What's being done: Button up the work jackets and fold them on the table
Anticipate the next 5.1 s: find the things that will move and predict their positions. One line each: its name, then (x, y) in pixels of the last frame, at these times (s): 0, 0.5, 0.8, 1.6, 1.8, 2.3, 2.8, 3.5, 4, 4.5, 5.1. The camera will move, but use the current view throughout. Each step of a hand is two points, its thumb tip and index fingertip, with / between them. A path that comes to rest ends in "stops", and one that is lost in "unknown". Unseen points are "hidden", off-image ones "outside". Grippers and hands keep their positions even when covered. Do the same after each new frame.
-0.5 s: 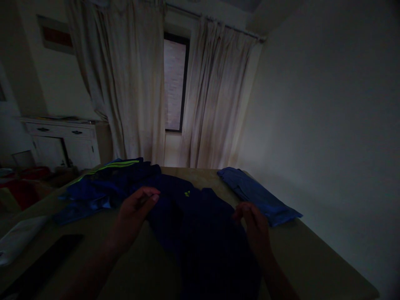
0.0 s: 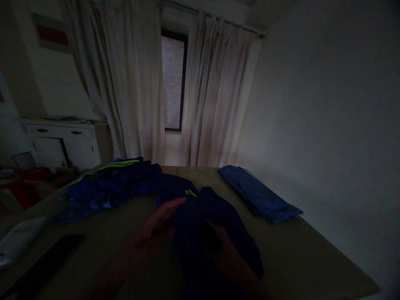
dark blue work jacket with reflective stripes: (201, 225) (203, 237) (194, 244) (184, 245) (184, 242) (193, 234) (197, 233) (192, 231) (232, 204) (294, 161) (211, 181)
left hand: (175, 223)/(184, 202) (177, 235)/(184, 240) (153, 234)/(162, 238) (139, 268)/(141, 255) (138, 265)/(141, 258) (104, 221)/(112, 215) (181, 242)/(191, 239) (198, 274)/(212, 267) unknown
right hand: (201, 245)/(198, 225) outside/(209, 276) outside/(214, 270) (208, 258)/(196, 251) (201, 257)/(194, 250) (269, 215)/(268, 213) (192, 280)/(192, 225) (195, 273)/(186, 260) unknown

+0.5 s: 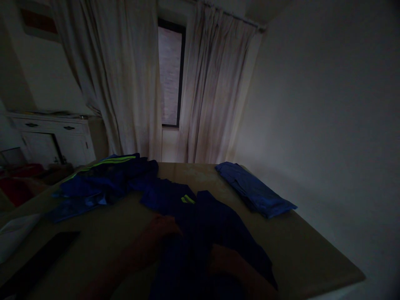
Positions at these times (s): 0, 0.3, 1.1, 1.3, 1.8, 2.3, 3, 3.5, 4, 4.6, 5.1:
dark blue work jacket with reflective stripes: (200, 233) (191, 240) (181, 241) (181, 238) (190, 230) (194, 229) (189, 228) (230, 200) (293, 157) (209, 178) (203, 200)
left hand: (174, 231)/(181, 236) (150, 231)/(159, 234) (135, 265)/(138, 251) (134, 262)/(138, 255) (99, 218)/(107, 212) (178, 238)/(189, 235) (195, 269)/(209, 262) unknown
right hand: outside/(206, 271) outside/(211, 265) (205, 253)/(193, 247) (198, 252)/(191, 246) (266, 211)/(265, 209) (189, 275)/(189, 221) (192, 268)/(184, 255) unknown

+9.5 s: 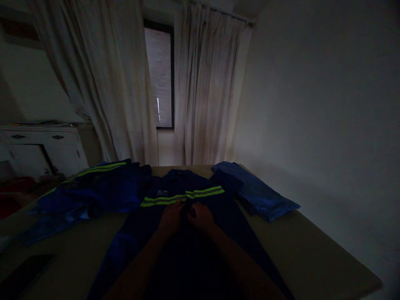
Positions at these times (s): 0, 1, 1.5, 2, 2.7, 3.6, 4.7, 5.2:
dark blue work jacket with reflective stripes: (189, 229) (189, 221) (189, 222) (189, 221) (191, 222) (189, 227) stops
left hand: (177, 216)/(186, 205) (185, 209)/(188, 208) (185, 211)/(188, 207) (187, 207)/(188, 207) (186, 206)/(189, 205) (186, 218)/(188, 218) (187, 220)/(189, 223) (186, 214)/(188, 219)
right hand: (187, 215)/(192, 215) (191, 209)/(189, 211) (191, 207)/(190, 211) (191, 209)/(190, 211) (193, 207)/(192, 209) (195, 222)/(191, 223) (191, 230)/(190, 229) (191, 225)/(190, 226)

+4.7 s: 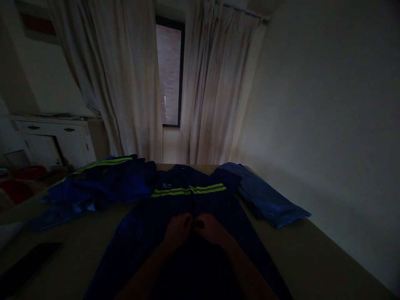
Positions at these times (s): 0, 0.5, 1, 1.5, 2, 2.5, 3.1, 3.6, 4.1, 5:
dark blue work jacket with reflective stripes: (193, 227) (191, 227) (194, 229) (191, 234) (192, 231) (191, 231) (192, 235) (189, 234) (191, 232) (194, 228)
left hand: (190, 219)/(192, 222) (189, 212)/(192, 218) (195, 227)/(197, 230) (200, 225)/(199, 231) (205, 242)/(198, 253) (207, 235)/(198, 246) (207, 245)/(211, 236) (206, 280)/(216, 253) (195, 241)/(199, 245) (189, 217)/(193, 219)
right hand: (195, 229)/(193, 228) (194, 224)/(193, 225) (206, 224)/(200, 222) (208, 269)/(205, 261) (202, 267)/(199, 264) (202, 261)/(203, 261) (236, 223)/(230, 222) (192, 255)/(198, 257) (193, 220)/(197, 219) (195, 218)/(196, 215)

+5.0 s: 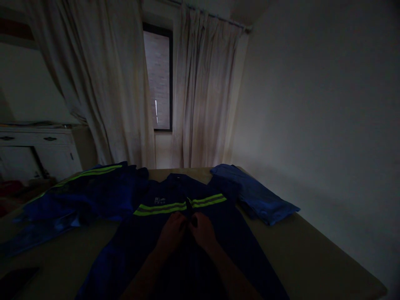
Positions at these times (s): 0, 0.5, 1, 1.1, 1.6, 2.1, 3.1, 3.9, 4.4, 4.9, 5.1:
left hand: (184, 223)/(188, 225) (183, 225)/(188, 226) (184, 221)/(187, 215) (185, 222)/(187, 215) (184, 222)/(188, 222) (185, 221)/(188, 216) (180, 244)/(187, 238) (184, 245)/(187, 245) (184, 243)/(186, 245) (182, 247)/(184, 249) (183, 247)/(185, 249)
right hand: (190, 223)/(190, 220) (190, 223)/(190, 223) (190, 224)/(188, 222) (190, 223)/(188, 222) (190, 216)/(188, 219) (192, 221)/(187, 216) (188, 244)/(193, 240) (192, 244)/(192, 241) (190, 240)/(191, 240) (191, 243)/(190, 243) (191, 239)/(191, 243)

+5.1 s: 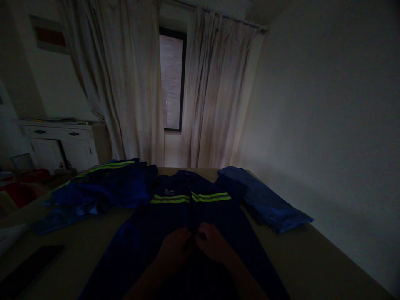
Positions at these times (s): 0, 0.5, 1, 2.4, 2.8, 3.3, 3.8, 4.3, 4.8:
left hand: (188, 244)/(190, 246) (188, 245)/(191, 247) (188, 242)/(191, 247) (189, 240)/(193, 237) (189, 240)/(190, 242) (193, 222)/(193, 212) (186, 228)/(190, 227) (192, 269)/(194, 257) (190, 261)/(191, 260)
right hand: (197, 237)/(196, 242) (200, 244)/(197, 242) (199, 246)/(195, 241) (195, 240)/(193, 238) (196, 238)/(193, 239) (197, 217)/(193, 211) (200, 237)/(197, 232) (194, 274)/(201, 263) (198, 260)/(202, 259)

